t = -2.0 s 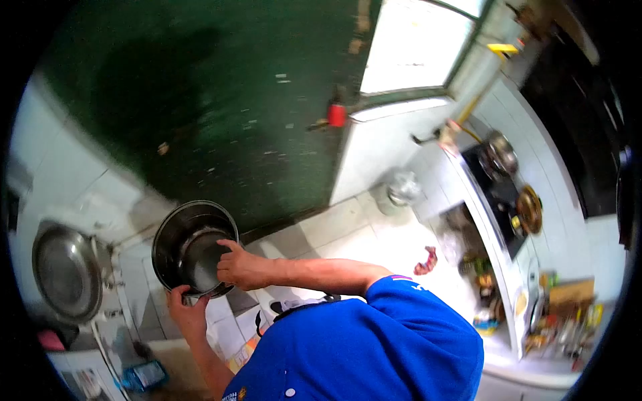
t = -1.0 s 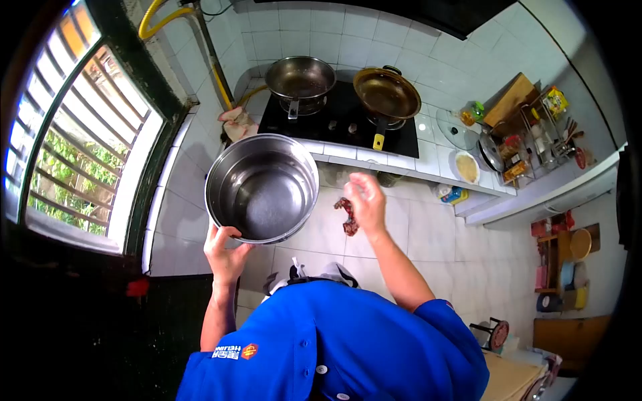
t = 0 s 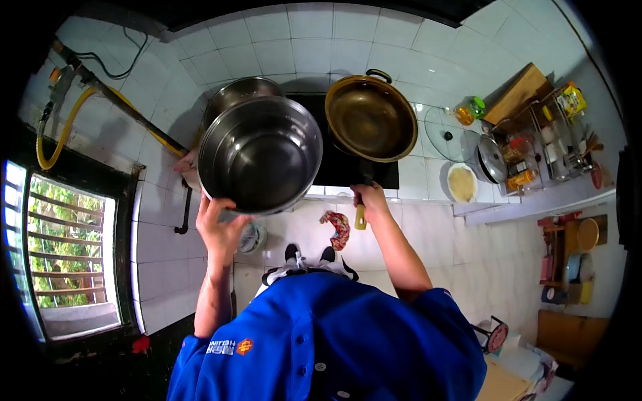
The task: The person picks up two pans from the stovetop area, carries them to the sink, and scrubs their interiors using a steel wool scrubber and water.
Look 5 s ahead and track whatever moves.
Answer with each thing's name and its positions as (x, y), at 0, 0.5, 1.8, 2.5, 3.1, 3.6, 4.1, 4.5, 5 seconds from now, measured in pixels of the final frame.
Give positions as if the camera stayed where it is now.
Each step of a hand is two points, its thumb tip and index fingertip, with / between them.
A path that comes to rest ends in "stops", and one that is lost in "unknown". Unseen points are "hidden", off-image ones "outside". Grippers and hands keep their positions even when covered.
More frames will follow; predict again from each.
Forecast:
deep stainless steel pot: (260, 155) (341, 92) (352, 113) (352, 113) (352, 113) (352, 113) hidden hidden hidden
golden pan with black and yellow handle: (371, 118) (434, 164) (378, 205) (352, 299) outside outside outside outside outside
steel pan with gray and black handle: (241, 100) (241, 100) (245, 112) (242, 114) (309, 169) (371, 397) outside outside outside
left hand: (250, 214)/(231, 208) (328, 126)/(312, 115) (234, 162)/(218, 151) (230, 172)/(229, 172) (215, 287)/(228, 273) (206, 373)/(229, 375) outside outside outside
right hand: (352, 186)/(358, 186) (394, 257)/(402, 257) (346, 310)/(358, 308) (281, 354)/(292, 355) (255, 400)/outside outside outside outside outside

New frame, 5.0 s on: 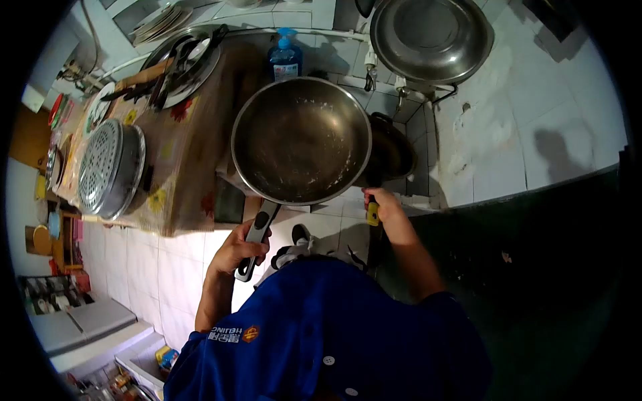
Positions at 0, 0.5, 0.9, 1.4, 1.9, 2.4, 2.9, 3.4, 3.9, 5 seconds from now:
golden pan with black and yellow handle: (381, 150) (380, 147) (380, 141) (379, 140) (383, 140) (374, 138) stops
steel pan with gray and black handle: (301, 140) (316, 118) (323, 112) (329, 112) (345, 117) (367, 115) (367, 114) (370, 117) (359, 118) (306, 120)
steel wool scrubber: (317, 75) (317, 75) (317, 75) (317, 75) (317, 75) (317, 75) (317, 75) (317, 75) (317, 75) (318, 129)
left hand: (264, 251)/(268, 235) (270, 209)/(272, 199) (287, 194)/(285, 187) (301, 186)/(297, 181) (322, 181)/(319, 177) (349, 167)/(345, 166) (342, 165)/(345, 162) (338, 164)/(342, 162) (327, 171)/(332, 169) (274, 191)/(277, 187)
right hand: (364, 188)/(363, 193) (350, 167)/(343, 167) (337, 157)/(332, 158) (333, 158)/(327, 159) (348, 159)/(342, 159) (418, 115)/(416, 119) (410, 103)/(415, 107) (413, 101)/(418, 105) (347, 112)/(347, 108) (327, 136)/(323, 124)

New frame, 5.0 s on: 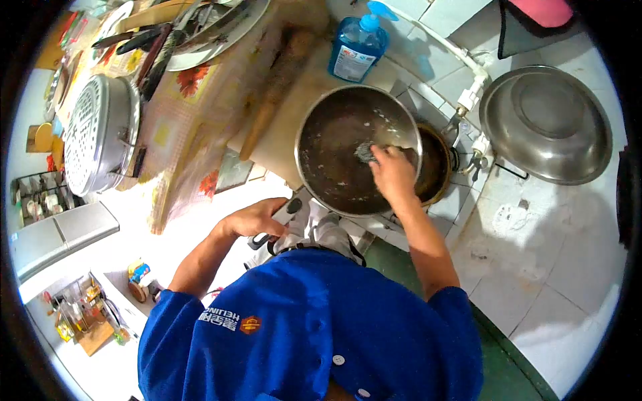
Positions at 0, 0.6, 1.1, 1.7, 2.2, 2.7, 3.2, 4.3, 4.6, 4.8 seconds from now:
steel pan with gray and black handle: (358, 150) (316, 140) (322, 141) (318, 145) stops
steel wool scrubber: (366, 152) (351, 112) (344, 109) (331, 140) (325, 166) (325, 164) (293, 162) (346, 163) (380, 124) (355, 115)
left hand: (287, 235)/(291, 222) (254, 221)/(260, 209) (254, 219)/(256, 212) (247, 214)/(254, 202) (251, 217)/(253, 210) (251, 216)/(254, 209) (251, 214)/(255, 205) (254, 218)/(259, 208) stops
right hand: (372, 167)/(375, 149) (340, 133)/(340, 128) (329, 127)/(327, 124) (340, 136)/(352, 120) (321, 178)/(315, 169) (324, 167)/(326, 160) (296, 179)/(290, 167) (357, 160)/(346, 155) (369, 149)/(367, 142) (344, 136)/(340, 130)

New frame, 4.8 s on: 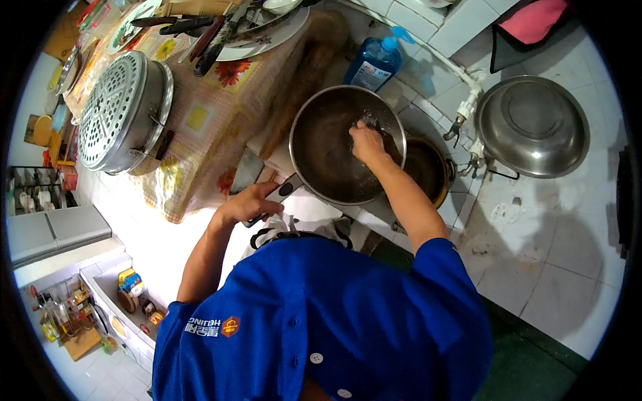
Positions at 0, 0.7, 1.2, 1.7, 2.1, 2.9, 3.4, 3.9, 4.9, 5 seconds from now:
steel pan with gray and black handle: (347, 144) (345, 144) (342, 142) (343, 144) (341, 140) (363, 144) (410, 159) (424, 172) (434, 181) (436, 181)
steel wool scrubber: (368, 123) (352, 126) (372, 173) (345, 175) (348, 151) (343, 175) (381, 181) (407, 192) (428, 191) (448, 200)
left hand: (282, 209)/(282, 204) (282, 210)/(283, 201) (283, 211)/(283, 205) (281, 213)/(285, 204) (283, 209)/(286, 203) (296, 212)/(302, 203) (359, 213)/(355, 206) (383, 214)/(377, 203) (389, 219)/(383, 218) (391, 220)/(384, 219)
right hand: (358, 142)/(355, 137) (361, 135)/(360, 125) (373, 171)/(376, 167) (353, 177)/(344, 172) (346, 160)/(344, 150) (343, 184)/(342, 173) (374, 190)/(378, 179) (400, 196)/(402, 190) (421, 184)/(422, 184) (453, 181)/(452, 189)

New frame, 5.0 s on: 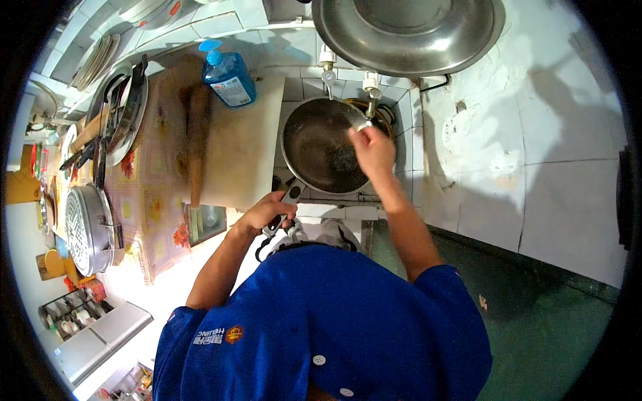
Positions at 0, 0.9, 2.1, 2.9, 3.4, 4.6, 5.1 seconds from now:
steel pan with gray and black handle: (328, 145) (331, 150) (216, 183) (217, 180) stops
steel wool scrubber: (343, 158) (343, 158) (230, 201) (227, 145) (214, 142) (240, 136) (219, 132)
left hand: (296, 209)/(290, 212) (289, 218)/(297, 209) (212, 267)/(218, 251) (208, 264)/(214, 247) (206, 265)/(212, 249) (204, 261)/(210, 246) (204, 260)/(211, 244)
right hand: (350, 132)/(360, 140) (391, 104)/(396, 108) (243, 204)/(237, 196) (246, 158)/(242, 154) (229, 151)/(227, 143) (251, 150)/(251, 147) (237, 140)/(236, 138)

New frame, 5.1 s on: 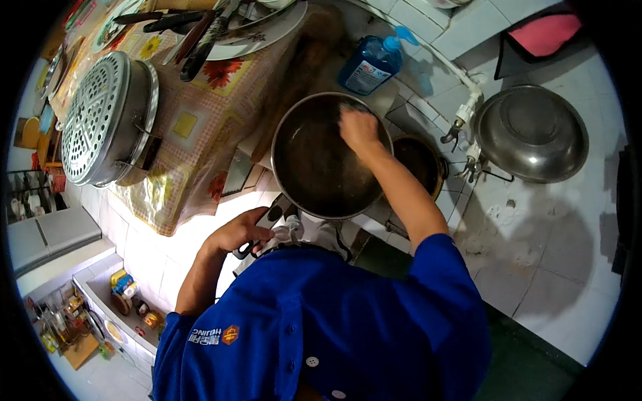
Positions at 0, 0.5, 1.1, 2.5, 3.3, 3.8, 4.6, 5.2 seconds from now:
steel wool scrubber: (349, 110) (333, 105) (289, 126) (372, 175) (288, 167) (287, 160) (295, 159) (296, 177)
right hand: (345, 124)/(344, 122) (327, 115)/(327, 113) (297, 146)/(299, 135) (377, 176)/(387, 161) (292, 176)/(285, 169) (292, 156)/(287, 151) (306, 158)/(303, 149) (300, 194)/(294, 186)

